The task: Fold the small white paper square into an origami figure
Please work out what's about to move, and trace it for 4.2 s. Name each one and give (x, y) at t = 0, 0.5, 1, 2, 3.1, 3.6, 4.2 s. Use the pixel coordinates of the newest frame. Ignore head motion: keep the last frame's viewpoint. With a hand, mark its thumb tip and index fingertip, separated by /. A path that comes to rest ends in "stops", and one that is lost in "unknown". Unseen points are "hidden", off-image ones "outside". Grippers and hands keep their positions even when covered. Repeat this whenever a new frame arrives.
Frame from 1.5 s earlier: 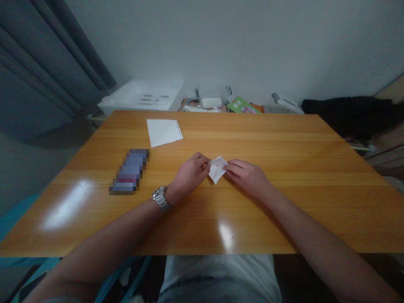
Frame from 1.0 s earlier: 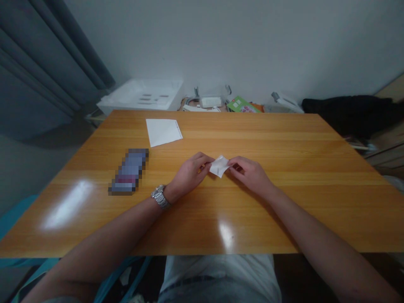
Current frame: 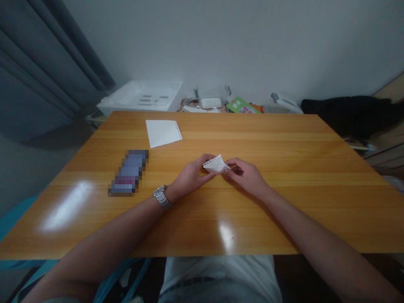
small folded white paper square: (216, 164) (215, 168) (219, 175) (216, 172) (221, 167) stops
left hand: (217, 174)/(215, 159) (215, 171)/(214, 164) (218, 177)/(218, 169) (213, 165)/(210, 162) (217, 184)/(221, 169) (215, 186)/(221, 170) (212, 191)/(221, 173)
right hand: (225, 171)/(223, 167) (223, 173)/(222, 169) (225, 169)/(227, 169) (226, 168)/(228, 171) (230, 165)/(228, 160) (223, 181)/(218, 163) (223, 181)/(218, 162)

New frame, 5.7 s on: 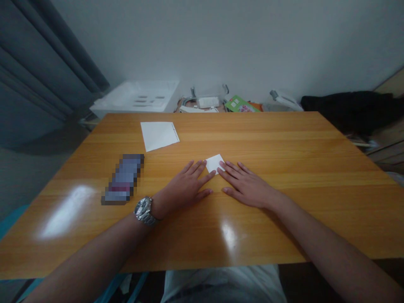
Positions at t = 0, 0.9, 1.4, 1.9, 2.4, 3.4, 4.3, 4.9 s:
small folded white paper square: (215, 164) (216, 164) (216, 166) (216, 165) (215, 164) (217, 174) (223, 179) (224, 178)
left hand: (211, 192)/(215, 173) (214, 188)/(215, 172) (213, 185)/(212, 174) (217, 188)/(220, 172) (215, 186)/(217, 170) (216, 188)/(218, 176) (218, 196)/(225, 183) (219, 202)/(228, 191)
right hand: (224, 191)/(217, 170) (228, 186)/(225, 167) (229, 184)/(223, 169) (228, 185)/(224, 170) (226, 191)/(218, 179) (231, 181)/(221, 180) (232, 174)/(229, 177) (229, 174)/(227, 175)

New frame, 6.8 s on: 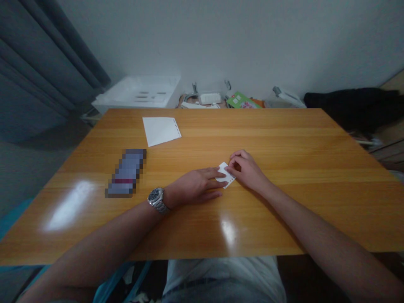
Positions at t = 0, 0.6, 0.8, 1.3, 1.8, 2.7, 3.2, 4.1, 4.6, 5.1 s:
right hand: (227, 167)/(231, 169) (227, 167)/(231, 169) (227, 167)/(231, 169) (227, 166)/(231, 169) (227, 166)/(231, 168) (227, 166)/(231, 168) (230, 164)/(233, 167) (227, 174)/(227, 161) (230, 164)/(228, 156) (230, 164)/(228, 157)

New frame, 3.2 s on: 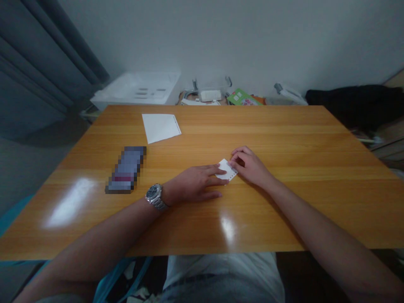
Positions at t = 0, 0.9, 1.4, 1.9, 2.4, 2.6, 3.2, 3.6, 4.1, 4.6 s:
small folded white paper square: (226, 171) (226, 170) (225, 170) (225, 170) (225, 170) (225, 171) (225, 170) (225, 170) (223, 166) (220, 163)
right hand: (230, 162)/(233, 164) (227, 171)/(227, 158) (230, 162)/(228, 154) (230, 162)/(229, 154) (230, 162)/(228, 154) (231, 162)/(229, 156) (227, 172)/(227, 156) (230, 163)/(229, 154) (233, 160)/(228, 154) (230, 166)/(222, 161)

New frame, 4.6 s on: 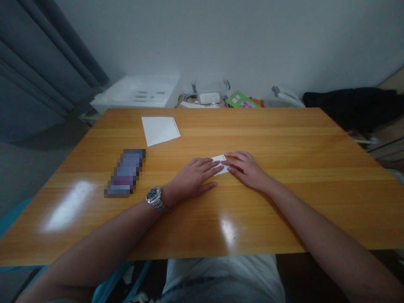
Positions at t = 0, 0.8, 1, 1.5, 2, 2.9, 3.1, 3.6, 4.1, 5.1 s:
left hand: (216, 184)/(224, 168) (215, 177)/(215, 173) (215, 174)/(213, 172) (212, 168)/(211, 168) (218, 177)/(216, 170) (218, 178)/(218, 172) (219, 184)/(222, 174) (220, 187)/(221, 175) (220, 187)/(220, 176) (224, 191)/(224, 175)
right hand: (229, 168)/(221, 163) (227, 173)/(220, 168) (224, 175)/(219, 175) (223, 176)/(216, 175) (225, 174)/(220, 173) (227, 170)/(221, 170) (228, 169)/(222, 168) (231, 171)/(223, 165) (232, 175)/(221, 167) (234, 171)/(226, 164)

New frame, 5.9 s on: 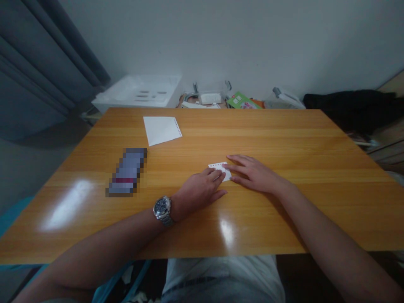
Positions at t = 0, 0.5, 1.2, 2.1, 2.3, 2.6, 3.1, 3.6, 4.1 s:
small folded white paper square: (220, 172) (220, 172) (220, 171) (219, 169) (219, 169) (220, 169) (219, 168) (220, 169) (216, 161)
left hand: (227, 193)/(226, 176) (226, 193)/(225, 177) (226, 194)/(224, 176) (226, 193)/(226, 173) (223, 196)/(226, 175) (221, 197)/(226, 177) (222, 197)/(227, 178) (222, 193)/(226, 177) (217, 182)/(218, 166)
right hand: (233, 178)/(224, 167) (233, 179)/(223, 167) (232, 171)/(225, 158) (230, 177)/(219, 164) stops

